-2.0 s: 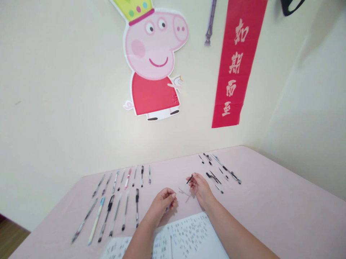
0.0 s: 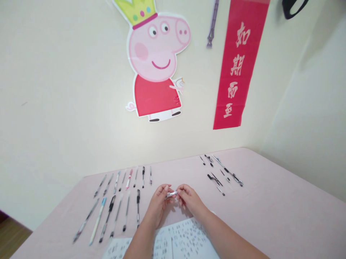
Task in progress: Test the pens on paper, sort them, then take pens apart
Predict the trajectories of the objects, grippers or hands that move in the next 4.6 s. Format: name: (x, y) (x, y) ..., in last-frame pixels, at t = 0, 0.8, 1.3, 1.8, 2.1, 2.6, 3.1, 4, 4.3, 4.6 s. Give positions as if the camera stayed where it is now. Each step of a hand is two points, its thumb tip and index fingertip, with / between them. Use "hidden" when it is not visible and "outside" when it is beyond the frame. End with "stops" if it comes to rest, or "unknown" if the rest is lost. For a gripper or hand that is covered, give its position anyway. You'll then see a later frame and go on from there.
clear pen with black grip: (171, 194) (168, 190) (166, 191) (173, 194) (174, 194) (176, 193) (175, 195) (179, 197) stops
left hand: (169, 187)/(170, 187) (168, 188)/(163, 181) (160, 185)/(157, 182) unknown
right hand: (176, 190)/(177, 193) (175, 193)/(176, 194) (177, 193)/(176, 192) (179, 197)/(175, 201) (180, 196)/(175, 198) (182, 194)/(178, 194) (179, 197)/(177, 199) (187, 189)/(184, 191) (186, 193)/(183, 192) (186, 193)/(184, 193)

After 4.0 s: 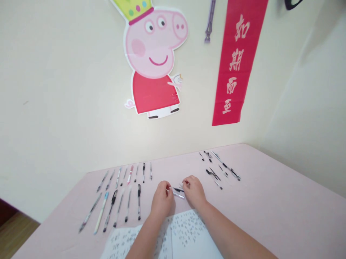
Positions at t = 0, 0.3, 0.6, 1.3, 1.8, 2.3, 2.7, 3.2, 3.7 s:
left hand: (169, 190)/(171, 190) (172, 205)/(174, 204) (172, 215)/(175, 212) (172, 209)/(174, 214) stops
right hand: (185, 184)/(183, 185) (185, 187)/(182, 186) (185, 187)/(182, 187) (182, 199)/(174, 189) (178, 196)/(169, 190) (187, 178)/(179, 170) (192, 165)/(187, 158) (193, 162)/(188, 155) (191, 161)/(189, 156)

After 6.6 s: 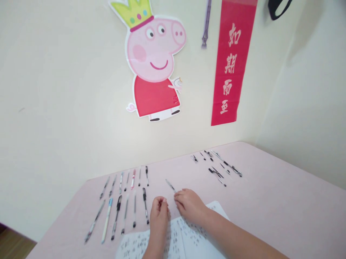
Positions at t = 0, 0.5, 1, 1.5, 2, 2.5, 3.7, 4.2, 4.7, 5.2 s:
translucent gray pen: hidden (172, 193) (171, 193) (165, 203) (177, 206) (177, 201) (179, 192) stops

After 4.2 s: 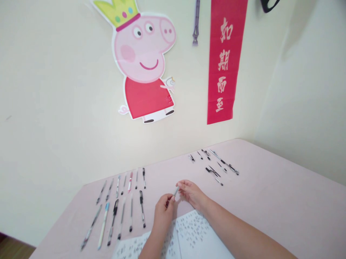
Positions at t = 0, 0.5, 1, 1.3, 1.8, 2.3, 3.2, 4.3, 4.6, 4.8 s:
right hand: (178, 185)/(178, 186) (178, 186)/(177, 185) (176, 187)/(178, 190) (177, 187)/(175, 183) (177, 187)/(176, 185) (177, 187)/(178, 187) (184, 178)/(183, 175) (183, 188)/(178, 182) (181, 190)/(174, 188) (181, 190)/(175, 190)

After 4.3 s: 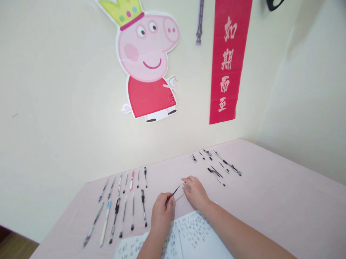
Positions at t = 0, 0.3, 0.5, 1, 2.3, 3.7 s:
left hand: (172, 198)/(173, 197) (171, 198)/(173, 197) (171, 198)/(173, 197) (170, 199)/(172, 198) (167, 200)/(171, 197) (164, 199)/(167, 194)
right hand: (185, 187)/(180, 182) (183, 190)/(176, 187) (183, 190)/(177, 189) (187, 184)/(184, 183) (177, 194)/(175, 197) (182, 195)/(182, 197)

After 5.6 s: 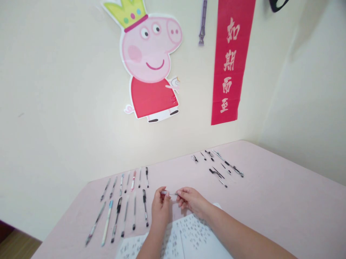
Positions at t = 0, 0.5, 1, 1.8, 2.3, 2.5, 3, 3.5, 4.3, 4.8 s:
translucent gray pen: (170, 194) (170, 194) (174, 195) (176, 196) stops
left hand: (168, 193)/(165, 188) (165, 192)/(162, 189) (171, 197)/(170, 194) (173, 199)/(176, 198) (174, 199)/(177, 199) (175, 199)/(178, 198) (175, 199)/(178, 197) (172, 200)/(175, 193) stops
right hand: (176, 192)/(177, 195) (181, 192)/(179, 192) (181, 196)/(177, 197) (179, 197)/(176, 196) (183, 192)/(180, 193) (182, 194)/(179, 194) (181, 196)/(180, 197) (190, 187)/(188, 186) (184, 192)/(182, 194) (180, 199)/(176, 190)

